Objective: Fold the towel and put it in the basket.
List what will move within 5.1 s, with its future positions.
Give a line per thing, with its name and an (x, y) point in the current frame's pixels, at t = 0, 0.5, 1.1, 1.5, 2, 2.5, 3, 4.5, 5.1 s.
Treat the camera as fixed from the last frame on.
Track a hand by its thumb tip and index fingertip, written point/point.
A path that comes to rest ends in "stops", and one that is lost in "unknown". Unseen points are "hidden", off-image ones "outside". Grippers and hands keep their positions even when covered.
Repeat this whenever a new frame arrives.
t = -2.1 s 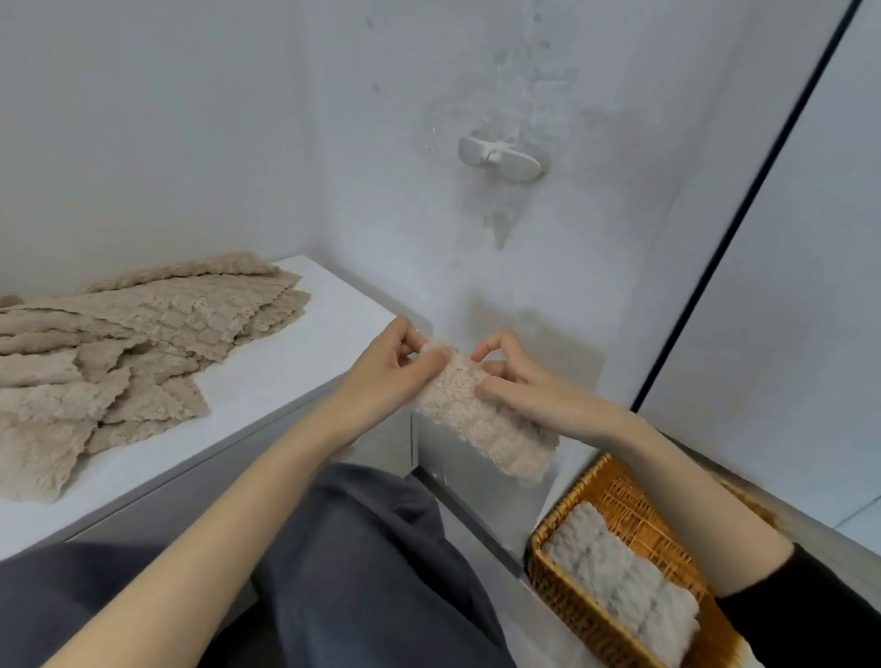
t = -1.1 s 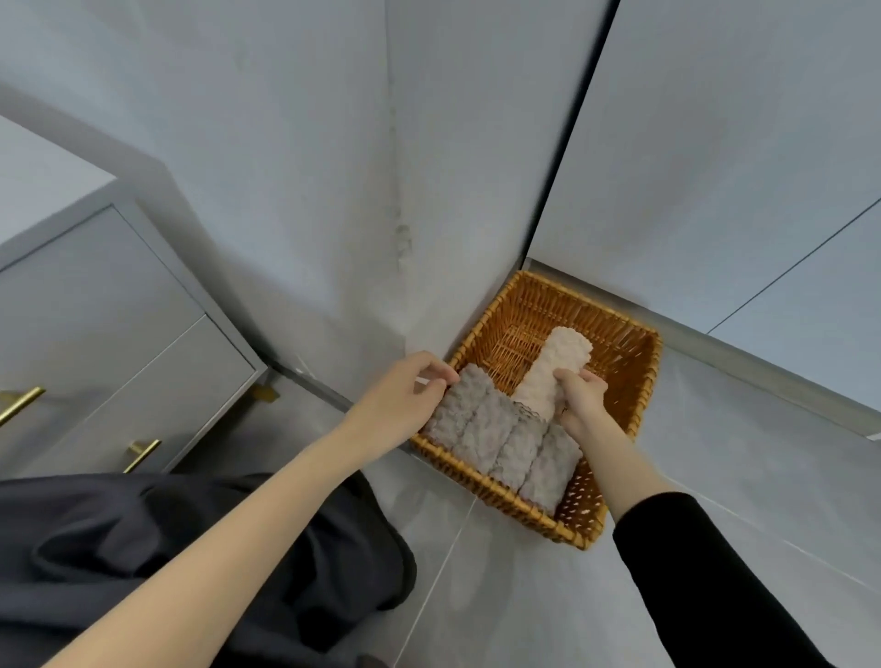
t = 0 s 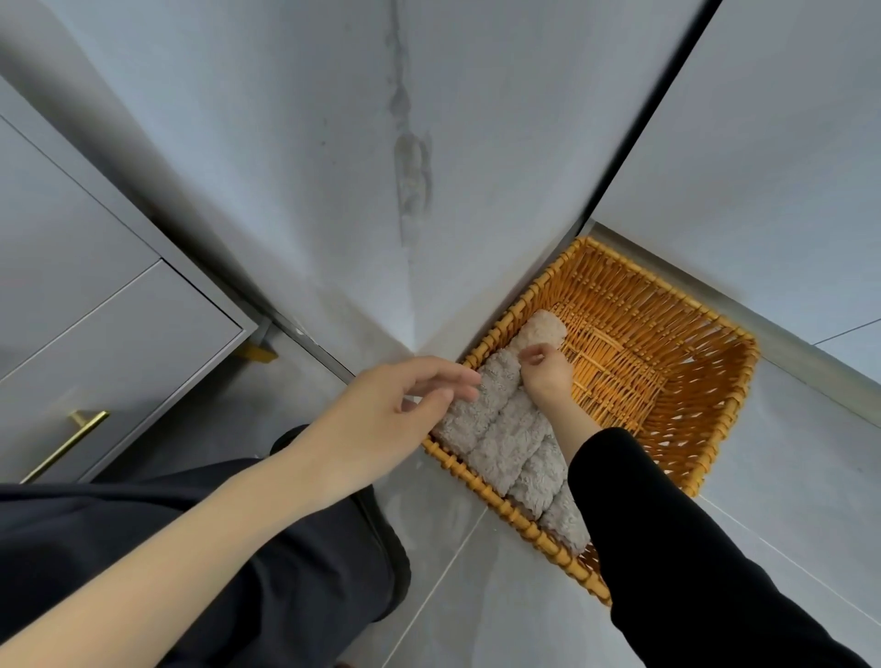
left hand: (452, 389)/(491, 376) (441, 393)/(478, 375) (76, 372)/(145, 282) unknown
right hand: (534, 362)/(523, 355) (548, 349)/(535, 335) (420, 337)/(377, 300) unknown

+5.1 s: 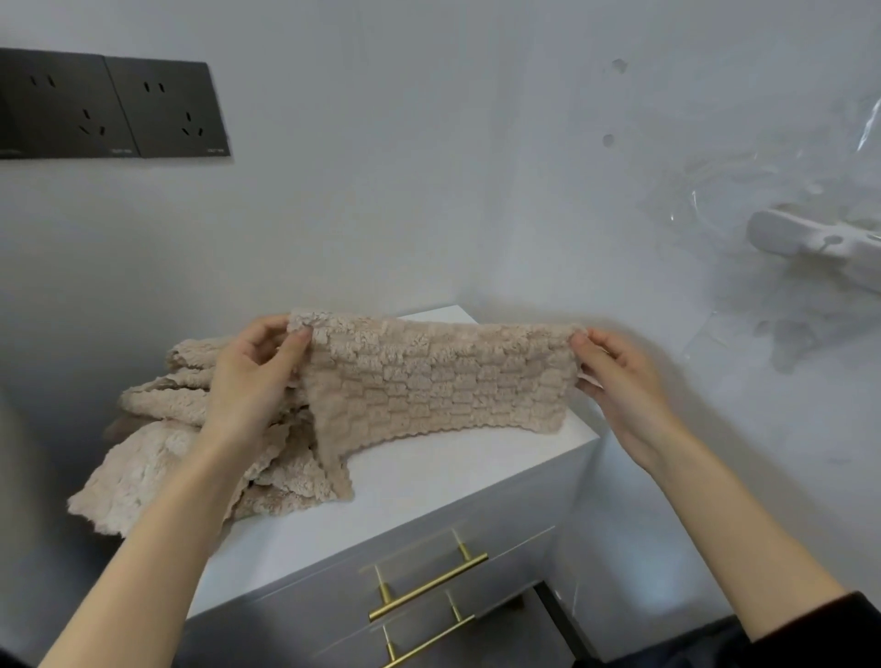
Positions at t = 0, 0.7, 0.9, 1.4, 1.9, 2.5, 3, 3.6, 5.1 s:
beige textured towel: (434, 379) (462, 423) (462, 429) (469, 432) (464, 411) (460, 400) (457, 392) stops
left hand: (306, 326)/(308, 323) (346, 377)/(352, 380) (375, 411)/(347, 418) (380, 389)/(366, 365) (406, 398)/(386, 408) (433, 418)/(409, 417) (433, 438)/(431, 419) (429, 465)/(430, 425) (420, 418)/(401, 435)
right hand: (572, 339)/(559, 339) (555, 350)/(546, 348) (538, 396)/(537, 398) (549, 406)/(565, 419) (548, 338)/(538, 342) (477, 342)/(450, 329) (497, 471)/(475, 450) (506, 434)/(490, 432) (497, 445)/(474, 407)

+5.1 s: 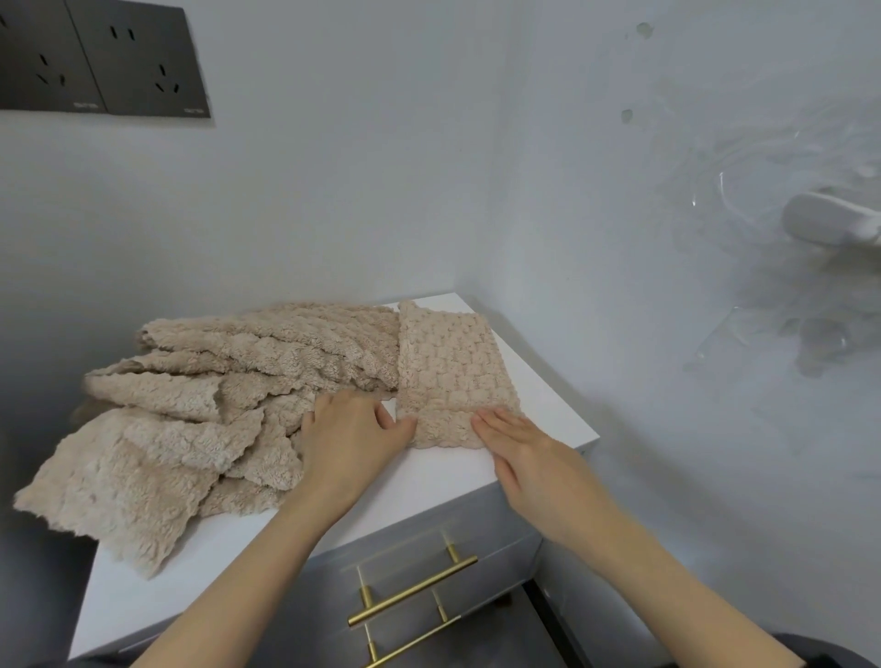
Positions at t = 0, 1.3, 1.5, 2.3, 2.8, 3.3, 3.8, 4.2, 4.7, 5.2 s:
beige textured towel: (454, 379) (458, 387) (455, 382) (459, 385) (463, 393) (464, 404) (466, 401) (464, 403) (464, 400) (468, 415)
left hand: (410, 412)/(390, 429) (417, 409)/(401, 435) (416, 409)/(399, 434) (409, 432)/(423, 422) (417, 416)/(397, 436) (422, 409)/(403, 430) (424, 408)/(403, 427) (418, 411)/(401, 426) (427, 444)/(445, 405) (425, 416)/(390, 437)
right hand: (492, 443)/(468, 401) (523, 413)/(525, 408) (482, 443)/(457, 405) (512, 432)/(485, 394) (523, 418)/(510, 418) (528, 412)/(529, 398) (472, 465)/(444, 417) (507, 439)/(481, 397) (522, 438)/(488, 398) (518, 411)/(508, 412)

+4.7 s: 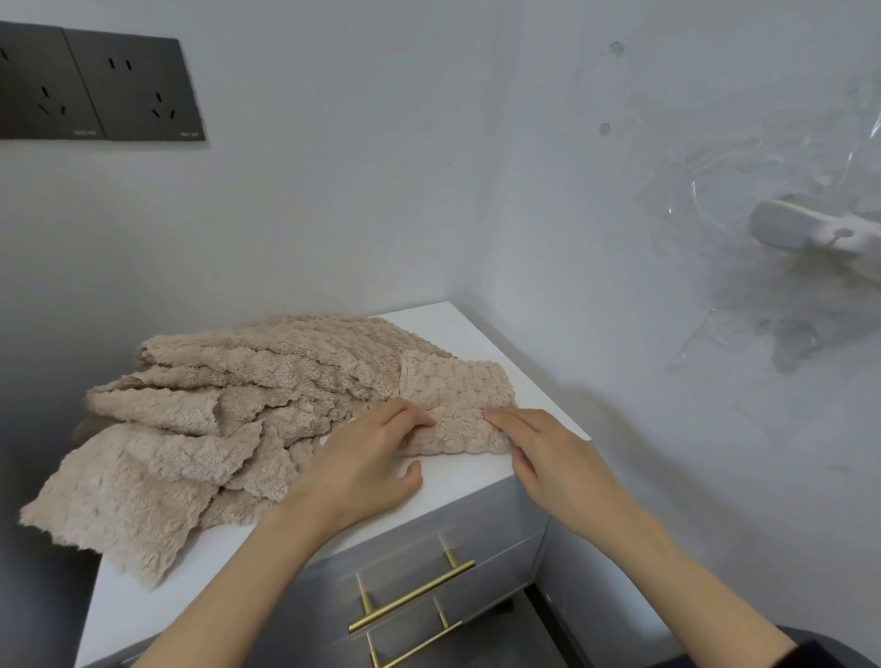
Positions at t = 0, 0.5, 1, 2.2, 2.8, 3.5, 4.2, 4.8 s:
beige textured towel: (457, 406) (462, 421) (455, 424) (451, 418) (456, 434) (452, 436) (638, 494) outside
left hand: (422, 450)/(438, 412) (419, 423)/(385, 444) (418, 418)/(397, 440) (433, 437)/(430, 403) (425, 411)/(396, 437) (419, 430)/(393, 439) (581, 445)/(592, 440) outside
right hand: (514, 442)/(481, 403) (510, 416)/(500, 416) (502, 419)/(476, 392) (498, 425)/(467, 395) (492, 421)/(504, 435) (474, 430)/(492, 433) (684, 509)/(662, 485) outside

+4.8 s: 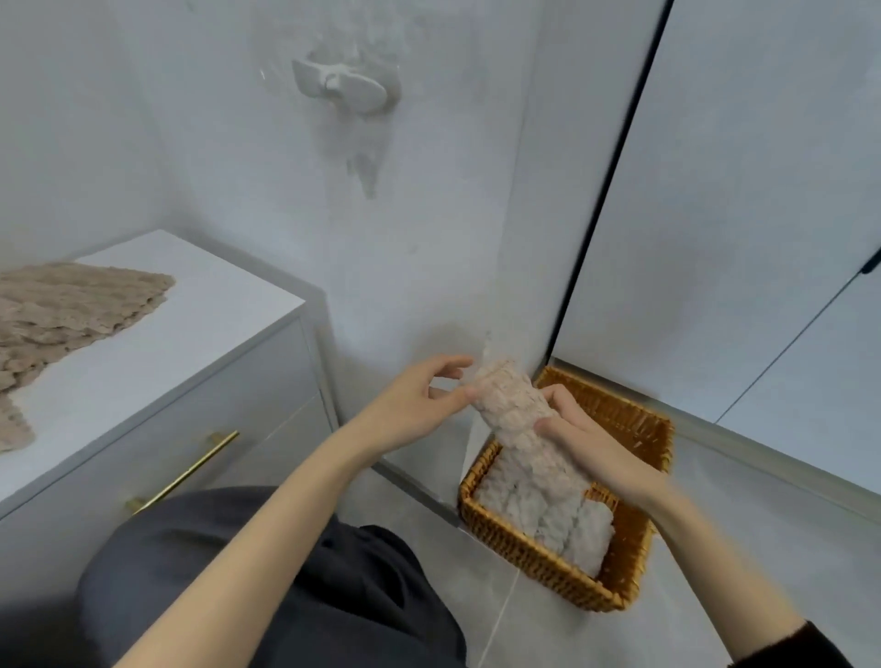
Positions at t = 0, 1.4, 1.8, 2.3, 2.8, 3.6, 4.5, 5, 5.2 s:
beige textured towel: (527, 428) (555, 459) (554, 464) (554, 464) (554, 464) hidden hidden hidden hidden
beige textured towel: (69, 299) (69, 299) (69, 299) (69, 299) (69, 299) (69, 299) (36, 289) (178, 317) (219, 325)
left hand: (478, 380)/(478, 354) (540, 425)/(548, 417) (542, 423)/(550, 415) (541, 405)/(552, 394) (388, 362)/(404, 346) outside outside outside (103, 330)/(88, 338)
right hand: (532, 422)/(523, 414) (562, 462)/(573, 466) (562, 455)/(564, 451) (558, 409)/(549, 404) (448, 360)/(432, 356) (65, 309)/(39, 296) (137, 233)/(125, 234) (231, 226)/(222, 226) (237, 228)/(227, 235)

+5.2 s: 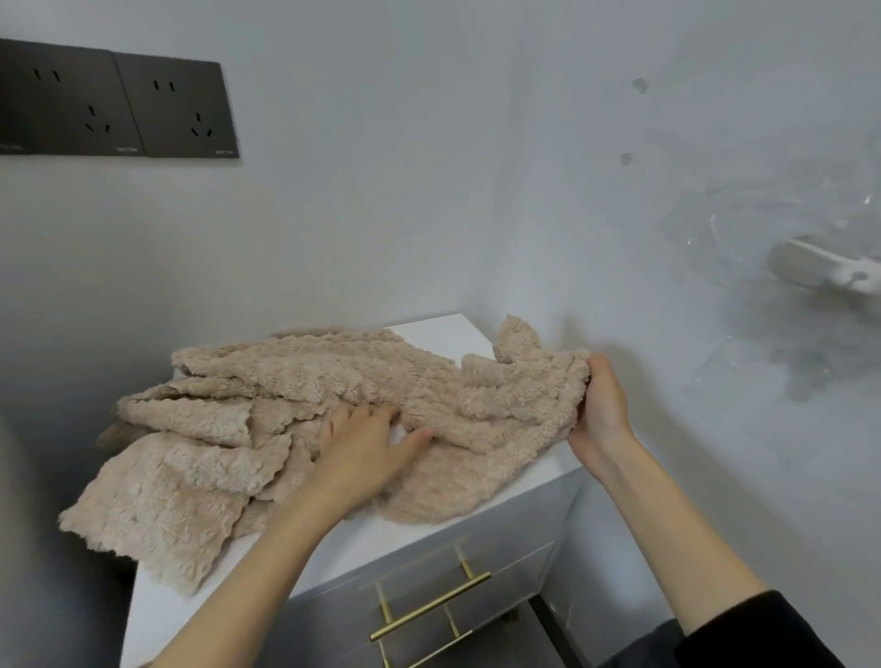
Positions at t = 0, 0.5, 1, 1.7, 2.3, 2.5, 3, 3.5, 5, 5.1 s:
beige textured towel: (482, 424) (457, 404) (406, 411) (407, 420) (428, 415) (426, 418) (455, 404) (445, 447) (454, 444) (455, 445)
left hand: (430, 425)/(403, 415) (384, 347)/(384, 352) (311, 347)/(302, 354) (305, 354)/(294, 364) (323, 370)/(304, 330) (317, 385)/(320, 353) (341, 332)/(326, 360) (360, 379)/(328, 376) (390, 406)/(380, 378) (391, 406)/(380, 380)
right hand: (573, 361)/(566, 369) (594, 362)/(592, 359) (506, 375)/(497, 385) (524, 367)/(507, 398) (520, 380)/(527, 342) (536, 376)/(534, 361) (586, 334)/(587, 344) (548, 392)/(554, 376) (533, 430)/(571, 441) (544, 433)/(569, 436)

